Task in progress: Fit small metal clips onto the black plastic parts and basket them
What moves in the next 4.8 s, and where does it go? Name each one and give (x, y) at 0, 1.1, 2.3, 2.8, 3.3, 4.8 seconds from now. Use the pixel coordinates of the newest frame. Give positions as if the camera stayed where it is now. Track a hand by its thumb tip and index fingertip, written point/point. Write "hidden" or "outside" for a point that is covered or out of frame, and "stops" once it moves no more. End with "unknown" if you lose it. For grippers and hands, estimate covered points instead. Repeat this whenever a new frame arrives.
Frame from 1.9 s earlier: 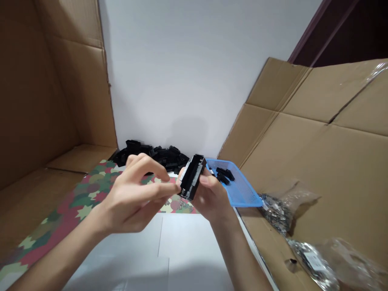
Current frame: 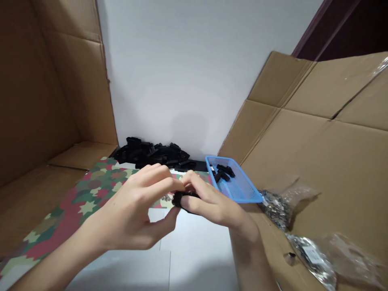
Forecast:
black plastic housing: (184, 199) (187, 189) (197, 204) (211, 182) (217, 190) (186, 268)
left hand: (172, 200)/(187, 193) (176, 193)/(174, 194) (181, 196)/(193, 190) (173, 184)/(174, 174) (169, 275)/(166, 260) (179, 279)/(175, 274)
right hand: (177, 204)/(180, 196) (183, 193)/(183, 186) (187, 191)/(180, 197) (206, 171)/(200, 174) (211, 188)/(211, 185) (192, 250)/(179, 249)

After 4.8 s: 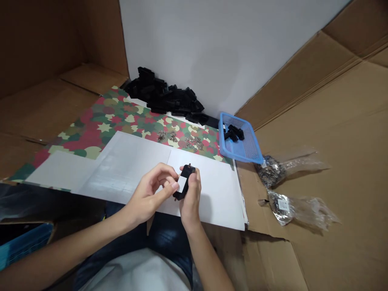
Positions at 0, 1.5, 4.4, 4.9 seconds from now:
right hand: (192, 173)/(181, 171) (191, 177)/(184, 182) (230, 152)/(227, 159) (203, 157)/(204, 159)

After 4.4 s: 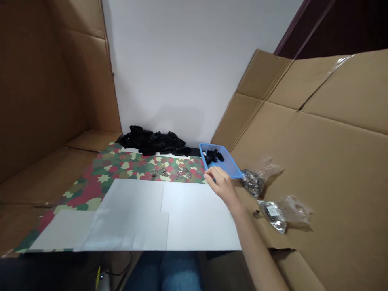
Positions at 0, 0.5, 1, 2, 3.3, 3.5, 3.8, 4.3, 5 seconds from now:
black plastic housing: hidden hidden (141, 135) (169, 130) (175, 157) (175, 157) (175, 156) (174, 156) (178, 152)
small metal clip: hidden hidden hidden (192, 141) (188, 145) (187, 145) (185, 144) hidden hidden
right hand: (207, 174)/(208, 180) (193, 184)/(194, 186) (181, 172)/(183, 166) (196, 142)/(194, 141) (196, 145)/(190, 149) (195, 145)/(188, 149) (192, 144)/(185, 148) (189, 143)/(185, 140) (179, 154)/(183, 150)

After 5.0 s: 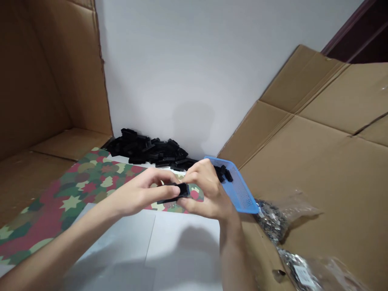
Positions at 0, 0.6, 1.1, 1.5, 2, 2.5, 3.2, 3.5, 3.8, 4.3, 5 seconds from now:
black plastic housing: (175, 192) (170, 191) (164, 184) (166, 184) (166, 182) (169, 183) (163, 199) (208, 168) (215, 166) (206, 169) (201, 184)
small metal clip: hidden hidden hidden hidden hidden hidden hidden hidden hidden (165, 167) (170, 183)
left hand: (181, 187)/(180, 196) (186, 187)/(177, 198) (179, 179)/(171, 186) (179, 182)/(172, 186) (179, 177)/(174, 184) (160, 167)/(181, 167) (151, 175)/(168, 169) (157, 180)/(158, 179) (153, 189)/(154, 189) (166, 171)/(161, 170) (171, 183)/(172, 184)
right hand: (176, 196)/(183, 190) (174, 196)/(178, 191) (176, 188)/(182, 183) (182, 188)/(188, 187) (182, 184)/(186, 182) (159, 206)/(163, 188) (165, 222)/(166, 201) (204, 179)/(201, 171) (208, 178)/(205, 171) (197, 183)/(198, 173) (185, 193)/(193, 182)

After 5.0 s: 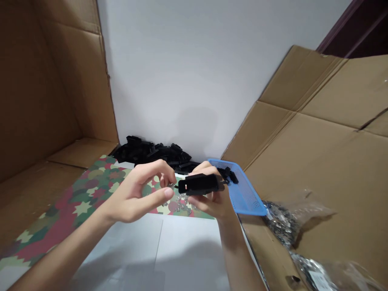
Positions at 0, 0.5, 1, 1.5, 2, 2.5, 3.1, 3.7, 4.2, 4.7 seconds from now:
black plastic housing: (201, 184) (201, 193) (202, 192) (201, 187) (183, 202) (188, 204) (194, 195) (194, 194) (194, 215) (194, 217)
small metal clip: (172, 185) (178, 189) (180, 191) (179, 184) hidden hidden hidden hidden hidden hidden
left hand: (172, 185)/(173, 186) (174, 186)/(175, 191) (181, 190)/(185, 191) (182, 195)/(184, 180) (174, 199)/(180, 190) (179, 201)/(190, 193) (183, 200)/(182, 194) (180, 198)/(181, 192) (177, 205)/(197, 199) (181, 207)/(194, 204)
right hand: (186, 194)/(193, 183) (183, 198)/(188, 186) (183, 199)/(191, 188) (184, 197)/(192, 181) (183, 193)/(181, 189) (180, 199)/(184, 194) (188, 199)/(188, 193) (186, 196)/(187, 188) (188, 208)/(179, 202) (187, 210)/(179, 205)

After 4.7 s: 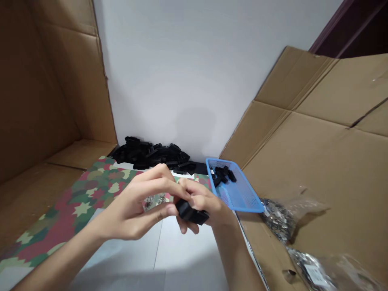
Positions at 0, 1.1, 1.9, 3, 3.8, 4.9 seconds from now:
black plastic housing: (192, 213) (181, 227) (178, 245) (182, 265) (180, 260) (177, 273)
small white sticker: hidden hidden (160, 287) (175, 278) (175, 268) (174, 277)
left hand: (179, 203)/(190, 200) outside/(162, 279) (157, 280)/(155, 285) (172, 277)/(170, 284) (174, 267)/(172, 270) (170, 267)/(174, 253)
right hand: (185, 207)/(177, 202) (175, 237)/(181, 231) (172, 252)/(175, 246) (190, 249)/(174, 247) (190, 244)/(175, 244) (186, 249)/(172, 257)

